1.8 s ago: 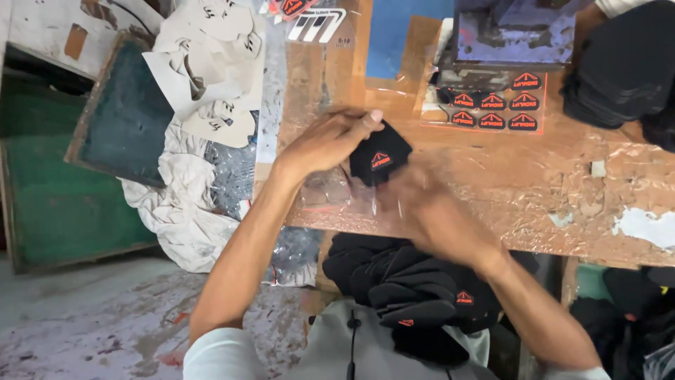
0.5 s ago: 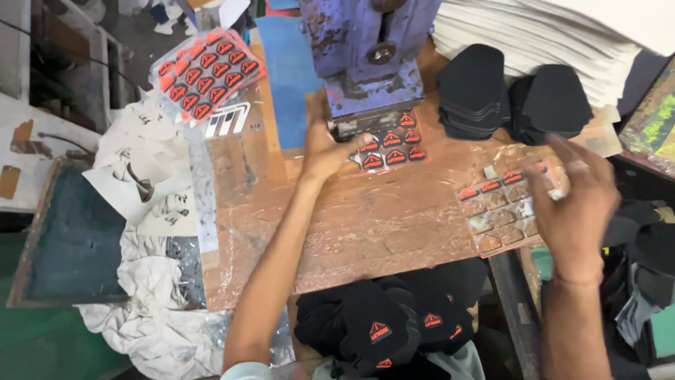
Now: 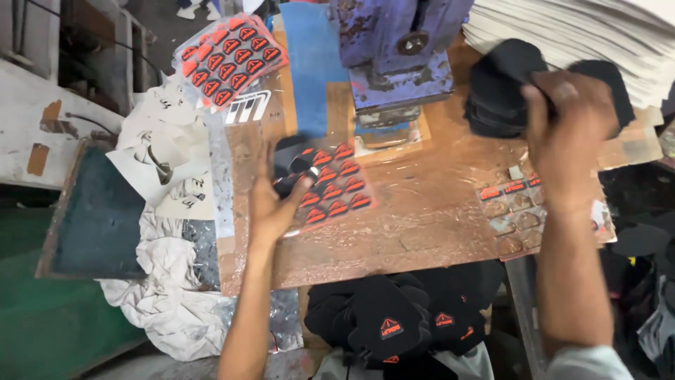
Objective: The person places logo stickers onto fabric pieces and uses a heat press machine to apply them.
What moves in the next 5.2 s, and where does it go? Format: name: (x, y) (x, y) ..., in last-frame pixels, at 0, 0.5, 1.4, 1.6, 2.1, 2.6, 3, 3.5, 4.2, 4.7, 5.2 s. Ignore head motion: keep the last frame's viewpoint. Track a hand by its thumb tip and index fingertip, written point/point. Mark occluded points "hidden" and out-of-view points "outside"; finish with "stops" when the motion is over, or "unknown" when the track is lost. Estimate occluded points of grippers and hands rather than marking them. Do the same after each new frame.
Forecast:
black fabric piece: (294, 164) (256, 188) (256, 188) (256, 188) (256, 188) (256, 188) (256, 188) (256, 188) (256, 188) (256, 188) (206, 220)
black fabric piece: (524, 79) (384, 136) stops
nearly empty clear logo sticker sheet: (536, 211) (536, 211) (536, 211) (536, 211) (522, 220) (359, 130) (370, 116) (352, 114) (346, 111) stops
partly used logo sticker sheet: (327, 187) (278, 201) (278, 201) (278, 201) (278, 201) (278, 201) (278, 201) (278, 201) (278, 201) (278, 201) (249, 234)
left hand: (310, 178)/(266, 138) (362, 170)/(334, 123) (379, 169)/(369, 130) (382, 175)/(370, 136) (393, 175)/(368, 135) (389, 179)/(370, 138) (388, 179)/(371, 137) (386, 178)/(369, 134) (385, 176)/(364, 129) (374, 182)/(357, 134) (235, 230)/(218, 213)
right hand: (524, 90)/(532, 84) (390, 190)/(400, 142) (398, 168)/(407, 133) (421, 188)/(427, 154) (519, 241)/(515, 218) (411, 126)/(408, 121) (424, 117)/(426, 107) (398, 129)/(407, 131) (399, 129)/(404, 125) (410, 136)/(422, 104) (417, 223)/(420, 183)

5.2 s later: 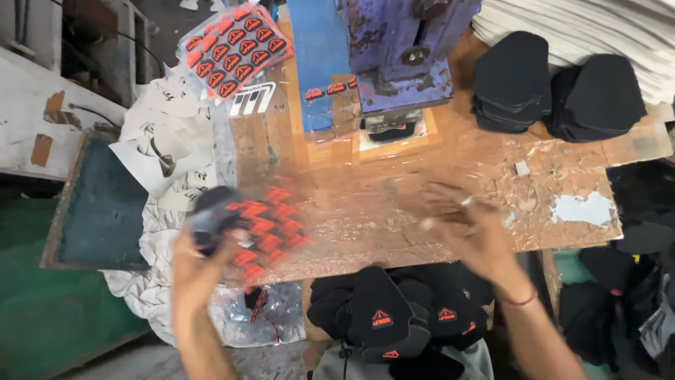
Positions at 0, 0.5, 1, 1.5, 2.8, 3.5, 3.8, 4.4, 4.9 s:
black fabric piece: (214, 217) (347, 169) (353, 190) (402, 315) stops
black fabric piece: (391, 131) (391, 131) (391, 131) (391, 131) (349, 149) (295, 172) stops
nearly empty clear logo sticker sheet: (353, 110) (353, 110) (353, 110) (353, 110) (318, 148) (265, 187) stops
partly used logo sticker sheet: (256, 232) (348, 212) (499, 179) (496, 180) (529, 205) (529, 205) (529, 205) (564, 215) (407, 115)
left hand: (242, 229)/(226, 211) (354, 182)/(334, 156) (359, 202)/(334, 149) (386, 247)/(368, 201) (342, 187)/(350, 172) (382, 166)/(373, 128) (386, 171)/(376, 133) (382, 167)/(374, 131) (383, 163)/(354, 115)
right hand: (425, 225)/(429, 185) (370, 261)/(359, 256) (528, 174)/(554, 157) (537, 176)/(560, 160) (530, 144)/(527, 134) (403, 176)/(408, 132) (406, 169)/(409, 136) (599, 218)/(605, 218) (444, 113)/(445, 96)

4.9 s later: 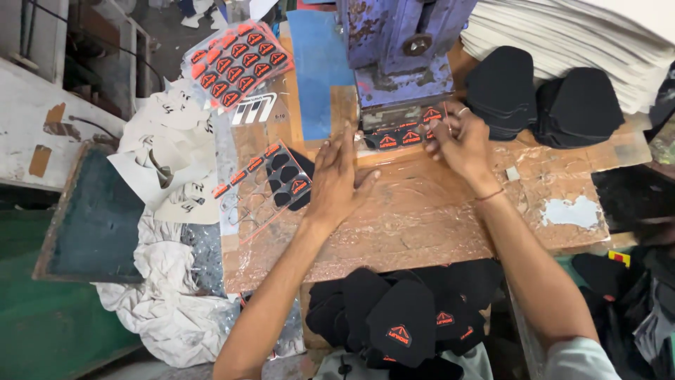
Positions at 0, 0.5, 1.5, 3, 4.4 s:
black fabric piece: (292, 179) (292, 179) (316, 189) (365, 304) (365, 304)
black fabric piece: (388, 138) (388, 138) (388, 138) (388, 138) (297, 184)
nearly empty clear logo sticker sheet: (263, 195) (263, 195) (288, 209) (469, 186) hidden
partly used logo sticker sheet: (401, 126) (399, 130) (399, 122) (399, 122) (319, 183)
left hand: (379, 172)/(350, 126) (375, 172)/(363, 137) (309, 178)/(298, 163) (379, 288)/(364, 231) (356, 228)/(285, 164)
right hand: (437, 124)/(437, 107) (432, 124)/(433, 109) (356, 191)/(352, 170) (509, 173)/(503, 169) (534, 266)/(527, 263)

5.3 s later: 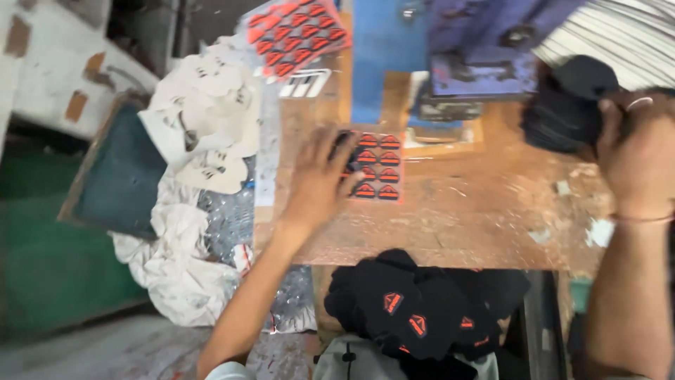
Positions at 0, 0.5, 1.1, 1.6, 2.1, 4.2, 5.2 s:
black fabric piece: (424, 315) (424, 315) (424, 315) (424, 315) (424, 315) hidden (384, 321)
black fabric piece: (384, 290) (384, 290) hidden hidden hidden (265, 280) (339, 349)
black fabric piece: (346, 158) (270, 178) stops
black fabric piece: (631, 111) (460, 136) (457, 131) (395, 154) stops
partly used logo sticker sheet: (366, 166) (296, 180) stops
left hand: (355, 177)/(347, 138) (415, 167)/(409, 124) (439, 164)/(437, 124) (444, 171)/(443, 130) (332, 260)/(289, 218) (253, 269)/(243, 265) outside/(345, 329)
right hand: (604, 126)/(608, 126) (453, 199)/(474, 156) (464, 175)/(480, 137) (474, 171)/(486, 140) (379, 339)/(368, 284) (388, 357)/(398, 323) (370, 353)/(378, 320)

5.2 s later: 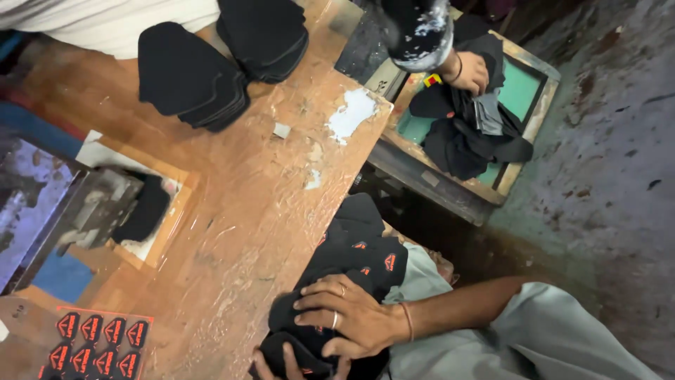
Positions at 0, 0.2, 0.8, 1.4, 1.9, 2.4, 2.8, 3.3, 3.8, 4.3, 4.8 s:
black fabric piece: (304, 309) (290, 319) (281, 314) (282, 294) (292, 298) (289, 300) (292, 300) (286, 315) (283, 325) (292, 319) (267, 333)
black fabric piece: (293, 356) (276, 366) (257, 366) (258, 343) (255, 342) (244, 351) (242, 354) (239, 362) (233, 361) (237, 355) (226, 362)
pile of black fabric pieces with logos: (340, 283) (340, 283) (299, 315) (296, 296) (295, 298) (296, 301) (290, 304) (289, 311) (291, 314) (299, 306) (295, 317)
left hand: (340, 354)/(280, 351) (327, 365)/(268, 356) (320, 346)/(273, 328) (316, 360)/(284, 330) (313, 345)/(274, 315) (302, 342)/(251, 312) (297, 352)/(243, 335) (280, 358)/(243, 324) outside/(230, 355) outside/(231, 357) outside/(228, 362)
right hand: (317, 359)/(297, 323) (313, 342)/(295, 322) (342, 260)/(344, 252) (314, 342)/(300, 320) (305, 340)/(288, 299) (294, 336)/(274, 291) (304, 342)/(294, 303) (283, 358)/(279, 334) (321, 364)/(308, 319) (337, 306)/(331, 254) (344, 310)/(335, 249)

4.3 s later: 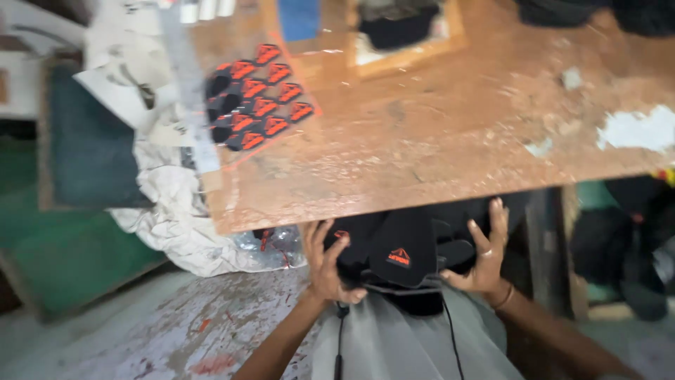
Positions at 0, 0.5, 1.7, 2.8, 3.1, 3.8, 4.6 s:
black fabric piece: (402, 246) (379, 239) (381, 259) stops
black fabric piece: (348, 239) (337, 237) (333, 249) stops
full logo sticker sheet: hidden hidden outside (476, 96) (451, 36) (448, 29) (450, 29)
pile of black fabric pieces with logos: (409, 245) (402, 249) (412, 258) stops
left hand: (365, 289)/(343, 237) (363, 293)/(338, 238) outside (393, 98)/(380, 38) (377, 90)/(370, 42) (392, 94)/(380, 50) (393, 99)/(381, 51)
right hand: (440, 271)/(469, 223) (449, 275)/(480, 218) (491, 146)/(503, 139) (507, 94)/(515, 84) (488, 25)/(500, 6) (483, 14)/outside (487, 10)/outside

